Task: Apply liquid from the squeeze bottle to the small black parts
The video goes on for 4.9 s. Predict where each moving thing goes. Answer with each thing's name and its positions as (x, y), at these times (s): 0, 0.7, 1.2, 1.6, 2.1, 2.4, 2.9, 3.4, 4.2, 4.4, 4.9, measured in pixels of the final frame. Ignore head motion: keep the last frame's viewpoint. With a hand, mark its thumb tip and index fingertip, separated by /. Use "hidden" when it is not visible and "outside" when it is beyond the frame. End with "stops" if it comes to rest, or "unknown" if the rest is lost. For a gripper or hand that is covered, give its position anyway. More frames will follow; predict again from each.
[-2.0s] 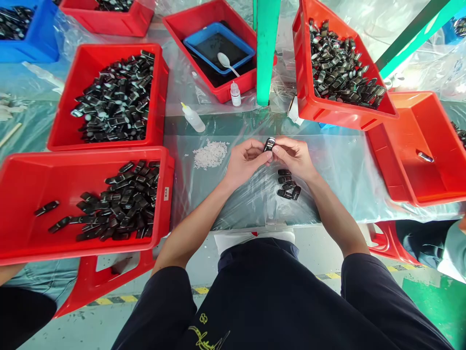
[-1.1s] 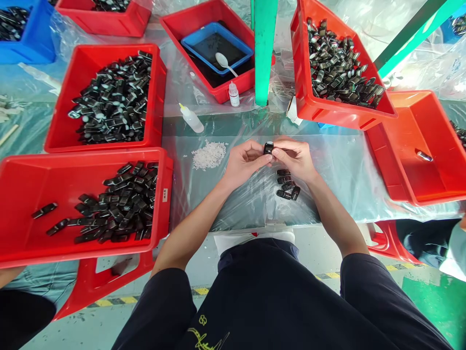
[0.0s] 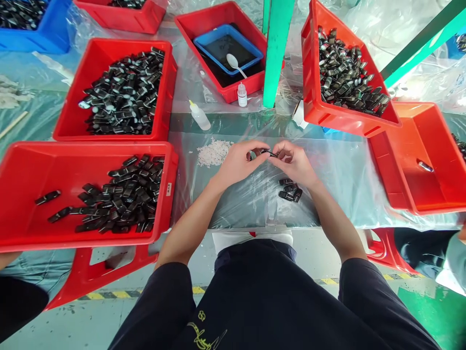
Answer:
small glossy black part: (268, 153) (269, 150) (263, 151) (242, 153) hidden hidden hidden hidden hidden hidden hidden
small glossy black part: (285, 182) (285, 182) (285, 182) (283, 181) (271, 147) (272, 148) (291, 149) stops
small glossy black part: (290, 188) (290, 188) (290, 188) (290, 188) (290, 188) (290, 188) (290, 188) (283, 174) (268, 155) (260, 153) (242, 144)
small glossy black part: (285, 195) (285, 195) (285, 195) (285, 195) (285, 195) (285, 195) (285, 195) (285, 195) (285, 195) (285, 195) (279, 178)
left hand: (270, 154)/(271, 152) (273, 154)/(269, 153) (263, 151)/(262, 152) (251, 154)/(247, 158) (273, 151)/(270, 154) (271, 150)/(271, 154) (270, 154)/(274, 153) (272, 158)/(276, 157) (269, 149)/(268, 151) (263, 145)/(261, 150) (256, 142)/(255, 143)
right hand: (265, 158)/(274, 156) (267, 155)/(274, 151) (266, 162)/(273, 159) (281, 183)/(289, 180) (269, 154)/(274, 152) (269, 155)/(274, 154) (292, 154)/(295, 152) (277, 179)/(285, 175) (264, 163)/(269, 161) (264, 181)/(274, 178) (275, 185)/(277, 181)

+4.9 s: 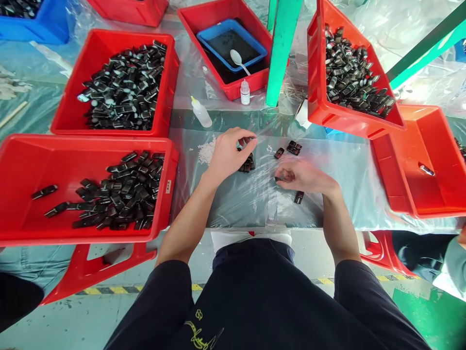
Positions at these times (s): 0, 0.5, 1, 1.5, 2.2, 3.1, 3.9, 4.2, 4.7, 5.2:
small glossy black part: (244, 143) (247, 147) (249, 151) (249, 151) (249, 151) (249, 151) (249, 151) (249, 151) (249, 151) hidden
small glossy black part: (280, 178) (278, 151) (286, 146) (305, 135) hidden hidden hidden hidden hidden hidden
small glossy black part: (299, 196) (299, 196) (299, 196) (299, 196) (299, 196) hidden (284, 148) (284, 148) (240, 140) hidden
small glossy black part: hidden hidden (235, 151) (267, 140) (280, 148) (291, 144) hidden hidden hidden hidden
left hand: (258, 141)/(256, 142) (274, 153)/(270, 157) (235, 154)/(238, 153) (270, 149)/(267, 141) (282, 155)/(282, 154) unknown
right hand: (276, 185)/(278, 181) (281, 147)/(278, 148) (292, 139)/(288, 142) (309, 131)/(302, 131) (287, 145)/(282, 145) (289, 138)/(293, 145) (287, 146)/(282, 156) (287, 146)/(287, 161) (283, 145)/(274, 154) (279, 146)/(275, 161)

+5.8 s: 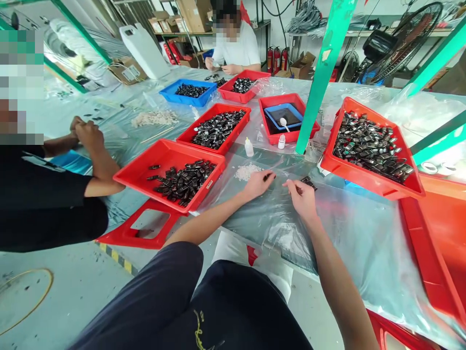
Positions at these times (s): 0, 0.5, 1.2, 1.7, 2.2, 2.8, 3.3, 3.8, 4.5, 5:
translucent squeeze bottle with yellow tip: (249, 148) (249, 148) (249, 148) (249, 148) (249, 148) (248, 147) (253, 148) (260, 148) (262, 150) (264, 151)
handful of small black parts: (267, 177) (261, 180) (254, 185) hidden hidden hidden hidden hidden hidden hidden
small glossy black part: hidden hidden hidden hidden hidden (321, 187) (319, 176) (318, 182) stops
left hand: (273, 174)/(274, 179) (260, 185)/(261, 186) (258, 183)/(258, 182) (204, 151)/(191, 143) (269, 155)/(274, 154) (247, 145)/(247, 138) (254, 152)/(252, 146) (261, 153)/(257, 144) (264, 155)/(260, 147) (265, 156)/(262, 148)
right hand: (286, 179)/(283, 189) (288, 178)/(282, 190) (312, 178)/(311, 176) (298, 186)/(303, 178) (313, 199)/(319, 188) (319, 189)/(317, 187) (315, 179)/(313, 180) (311, 180)/(316, 191) (314, 178)/(314, 184) (314, 180)/(313, 187)

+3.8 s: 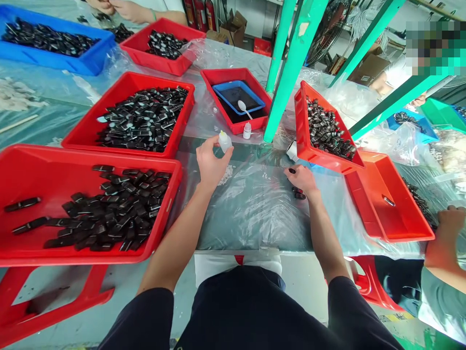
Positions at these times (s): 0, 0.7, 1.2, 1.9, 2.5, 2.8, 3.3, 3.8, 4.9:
translucent squeeze bottle with yellow tip: (225, 142) (229, 143) (232, 145) (232, 145) (237, 147) (245, 155) (238, 155) (241, 158) (243, 162)
small glossy black part: (292, 170) (294, 168) (294, 169) (292, 169) (289, 175) (287, 166) (273, 171) (272, 172) (269, 175)
left hand: (230, 149)/(223, 139) (235, 152)/(228, 141) (238, 153)/(231, 143) (238, 151)/(230, 142) (244, 153)/(238, 141) (246, 152)/(245, 150) (245, 148)/(246, 155) (249, 152)/(247, 159) (251, 155)/(249, 162)
right hand: (286, 168)/(292, 178) (289, 167)/(290, 173) (288, 168)/(288, 175) (289, 170)/(288, 169) (285, 174)/(278, 174) (284, 165)/(279, 167) (274, 174)/(268, 171) (273, 175)/(267, 173) (272, 177)/(265, 177)

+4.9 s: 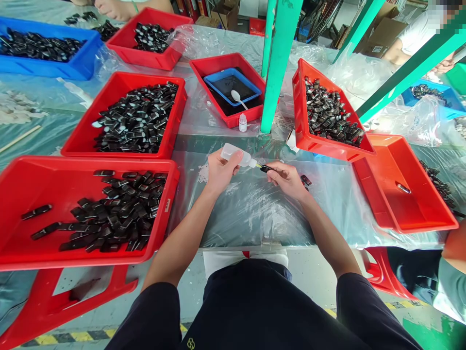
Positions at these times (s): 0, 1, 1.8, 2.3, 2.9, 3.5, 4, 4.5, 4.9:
translucent squeeze bottle with yellow tip: (237, 157) (236, 154) (235, 154) (235, 154) (217, 147) (216, 147) (233, 155) (239, 158) (239, 158)
small glossy black part: (267, 169) (266, 165) (267, 166) (267, 166) (251, 193) stops
small glossy black part: (281, 173) (281, 173) (281, 173) (281, 173) (281, 173) (282, 169) (269, 169) (267, 172) (267, 172)
left hand: (242, 149)/(242, 157) (242, 148)/(242, 155) (241, 149)/(240, 156) (240, 150)/(241, 157) (214, 135)/(221, 150) (212, 132)/(221, 150) (237, 146)/(238, 157) (244, 152)/(244, 158) (245, 152)/(243, 159)
right hand: (267, 171)/(261, 171) (269, 169)/(260, 160) (268, 170)/(261, 162) (269, 170)/(260, 162) (250, 194)/(247, 191) (279, 171)/(277, 172) (266, 174)/(267, 172) stops

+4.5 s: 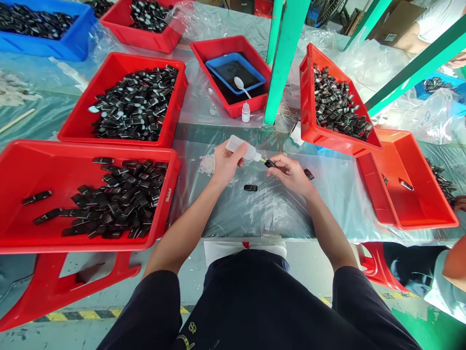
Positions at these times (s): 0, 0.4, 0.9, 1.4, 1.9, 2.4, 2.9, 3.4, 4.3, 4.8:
translucent squeeze bottle with yellow tip: (242, 149) (243, 149) (243, 150) (243, 149) (241, 148) (240, 147) (240, 146) (240, 147) (229, 141) (227, 140)
small glossy black part: (270, 164) (270, 165) (270, 166) (270, 165) (269, 165) (270, 160) (272, 160) (272, 160) (253, 182) (252, 181)
left hand: (247, 142)/(247, 150) (248, 143)/(246, 150) (249, 144)/(247, 153) (248, 144)/(246, 154) (248, 144)/(246, 152) (246, 141)/(245, 148) (246, 139)/(244, 150) (246, 141)/(244, 151) (228, 126)/(232, 146) (222, 123)/(231, 143)
right hand: (267, 169)/(268, 166) (267, 169)/(267, 167) (267, 170)/(267, 168) (266, 171)/(265, 168) (266, 169)/(266, 174) (271, 163)/(261, 161) (269, 165)/(265, 156) (269, 165)/(264, 157) (252, 184)/(250, 181) (295, 180)/(299, 177)

